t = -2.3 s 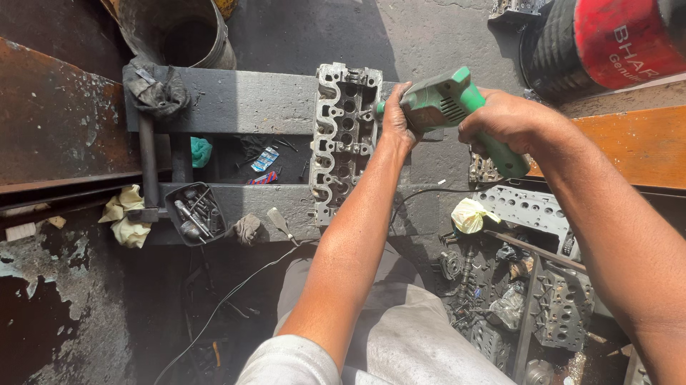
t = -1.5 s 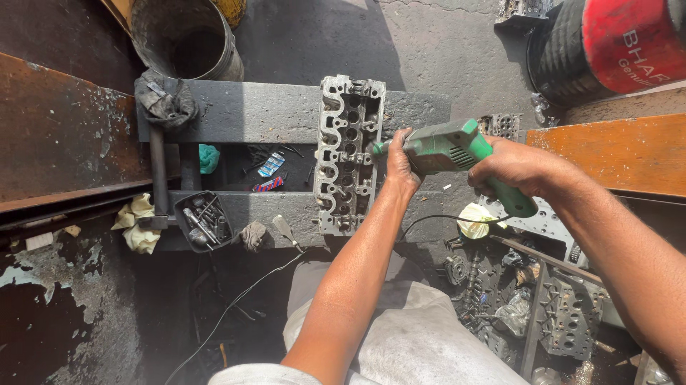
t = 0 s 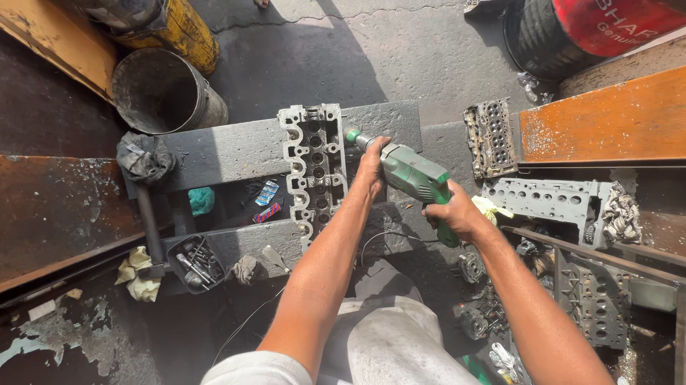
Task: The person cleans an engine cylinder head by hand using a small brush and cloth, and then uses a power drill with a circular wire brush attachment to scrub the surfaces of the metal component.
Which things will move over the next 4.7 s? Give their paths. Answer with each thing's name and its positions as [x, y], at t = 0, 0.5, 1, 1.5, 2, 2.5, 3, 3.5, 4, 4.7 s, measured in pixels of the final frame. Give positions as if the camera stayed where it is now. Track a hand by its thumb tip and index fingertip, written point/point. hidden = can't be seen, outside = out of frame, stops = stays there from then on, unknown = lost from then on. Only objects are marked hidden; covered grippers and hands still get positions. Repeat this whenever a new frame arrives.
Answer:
green power drill with wire brush: [413, 174] [399, 179] [386, 173] [386, 175] [395, 180] [379, 168] [389, 189] [383, 184] [377, 179] [405, 256]
left hand: [387, 138]/[397, 144] [379, 135]/[383, 140] [372, 128]/[372, 131] [373, 129]/[374, 133] [383, 135]/[384, 139] [365, 122]/[368, 127] [370, 147]/[375, 153] [371, 139]/[373, 143] [368, 131]/[370, 135] [385, 215]/[390, 221]
right hand: [426, 212]/[426, 189] [414, 222]/[419, 173] [398, 217]/[410, 167] [397, 219]/[409, 168] [405, 224]/[420, 173] [390, 212]/[402, 161] [405, 231]/[412, 181] [392, 230]/[407, 178] [387, 223]/[404, 172] [428, 308]/[425, 253]

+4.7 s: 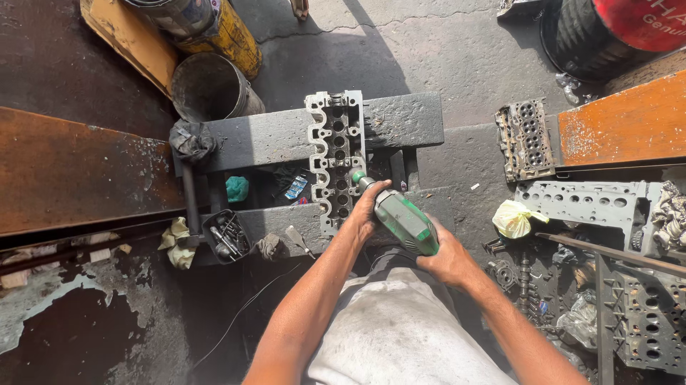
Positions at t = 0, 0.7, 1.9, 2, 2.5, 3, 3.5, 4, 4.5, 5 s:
green power drill with wire brush: [402, 219] [361, 288] [311, 291] [308, 289] [303, 287] [313, 273] [317, 272] [312, 271] stops
left hand: [386, 182]/[392, 191] [344, 246]/[349, 246] [321, 240]/[325, 242] [319, 239]/[323, 242] [317, 238]/[321, 241] [323, 224]/[327, 227] [321, 221]/[325, 224] [316, 222]/[320, 223] [311, 220]/[316, 223] [310, 224]/[316, 226]
right hand: [419, 263]/[420, 213] [393, 337]/[381, 276] [315, 348]/[327, 292] [313, 348]/[325, 292] [306, 345]/[317, 288] [315, 328]/[327, 273] [325, 323]/[327, 268] [323, 322]/[322, 265] stops

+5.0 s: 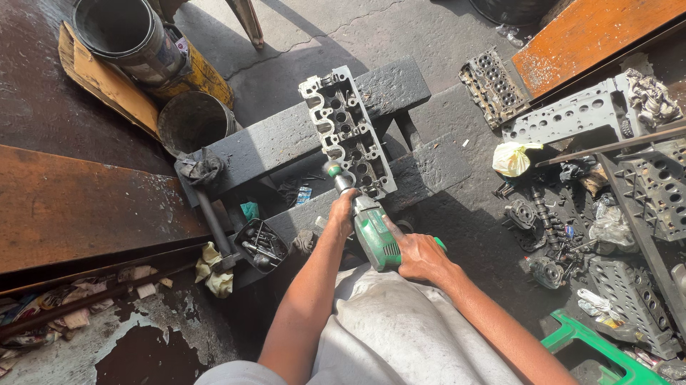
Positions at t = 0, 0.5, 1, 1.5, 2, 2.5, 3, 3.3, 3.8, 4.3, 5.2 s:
green power drill with wire brush: [374, 232] [378, 227] [383, 241] [367, 225] [366, 221] [359, 215] [356, 216] [363, 220] [363, 218] [361, 210] [355, 214]
left hand: [357, 191]/[361, 195] [363, 186]/[366, 191] [367, 196]/[372, 201] [351, 183]/[357, 187] [356, 181]/[361, 185] [357, 174]/[359, 180] [350, 176]/[353, 180] [356, 178]/[359, 184] [359, 177]/[360, 183] [358, 170]/[361, 176] [347, 174]/[350, 180]
right hand: [410, 265]/[388, 213] [411, 264]/[394, 211] [416, 275]/[400, 222] [404, 258]/[384, 205] [395, 254]/[383, 202] [379, 248]/[376, 198] [382, 245]/[372, 198] [387, 254]/[378, 205] [390, 253]/[380, 200] [386, 247]/[377, 193] [382, 244]/[367, 195]

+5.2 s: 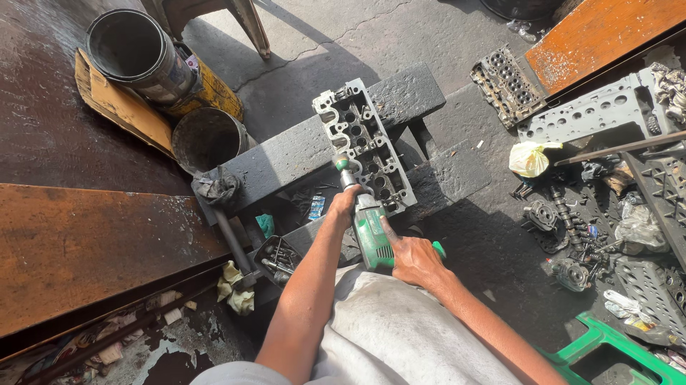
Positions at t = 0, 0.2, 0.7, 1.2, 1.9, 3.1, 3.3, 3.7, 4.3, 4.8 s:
green power drill with wire brush: [372, 230] [373, 219] [376, 210] [367, 212] [376, 216] [374, 193] [378, 191] [379, 187] [369, 197] [363, 196]
left hand: [362, 188]/[364, 193] [364, 177]/[365, 182] [362, 170]/[364, 175] [356, 171]/[360, 177] [362, 176]/[364, 182] [364, 152]/[369, 163] [362, 152]/[367, 163] [365, 151]/[368, 160] [365, 158]/[366, 166] [351, 156]/[352, 166]
right hand: [402, 262]/[385, 213] [403, 255]/[388, 202] [408, 242]/[389, 191] [400, 245]/[381, 194] [410, 247]/[387, 198] [407, 224]/[389, 171] [414, 216]/[393, 167] [414, 211]/[393, 163] [392, 227]/[383, 176] [393, 226]/[375, 176]

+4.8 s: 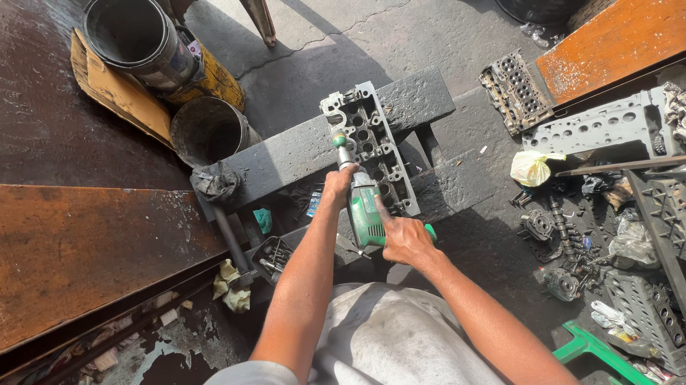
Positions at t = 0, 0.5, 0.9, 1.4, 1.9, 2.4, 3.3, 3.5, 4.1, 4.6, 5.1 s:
green power drill with wire brush: [366, 210] [365, 209] [367, 216] [372, 216] [367, 215] [373, 207] [402, 167] [407, 168] [412, 161] [410, 166] [408, 168]
left hand: [356, 166]/[355, 175] [360, 167]/[357, 176] [359, 172]/[355, 180] [370, 171]/[366, 180] [361, 172]/[355, 180] [360, 165]/[356, 173] [371, 137]/[372, 145] [370, 139]/[374, 145] [375, 135]/[376, 144] [371, 140]/[375, 146] [371, 142]/[374, 147]
right hand: [394, 245]/[380, 193] [389, 250]/[381, 196] [395, 251]/[382, 200] [394, 257]/[390, 203] [393, 254]/[383, 201] [406, 243]/[388, 190] [446, 192]/[417, 145] [455, 187]/[420, 144] [458, 181]/[423, 138] [459, 181]/[421, 141] [456, 187]/[418, 145]

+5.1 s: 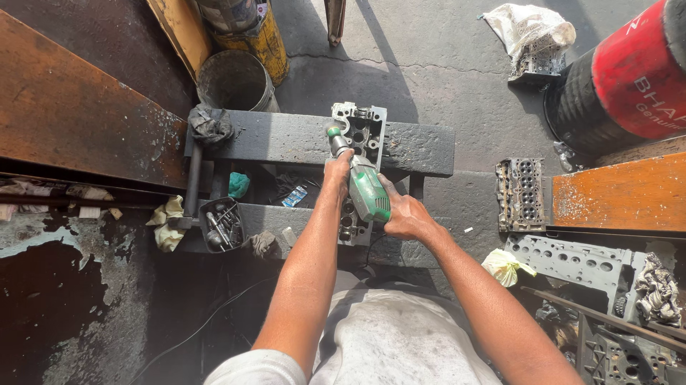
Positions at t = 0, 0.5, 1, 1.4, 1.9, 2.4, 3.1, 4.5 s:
green power drill with wire brush: [368, 189] [376, 192] [380, 185] [385, 188] [390, 185] [381, 184] [376, 182] [364, 182]
left hand: [351, 149]/[353, 157] [355, 154]/[356, 165] [359, 149]/[359, 159] [362, 152]/[363, 163] [374, 147]/[376, 158] [362, 145]/[362, 155] stops
right hand: [395, 225]/[385, 171] [404, 225]/[390, 174] [407, 220]/[394, 169] [416, 222]/[398, 169] [420, 221]/[409, 168] [407, 218]/[397, 164] [401, 219]/[393, 165] [380, 222]/[387, 166]

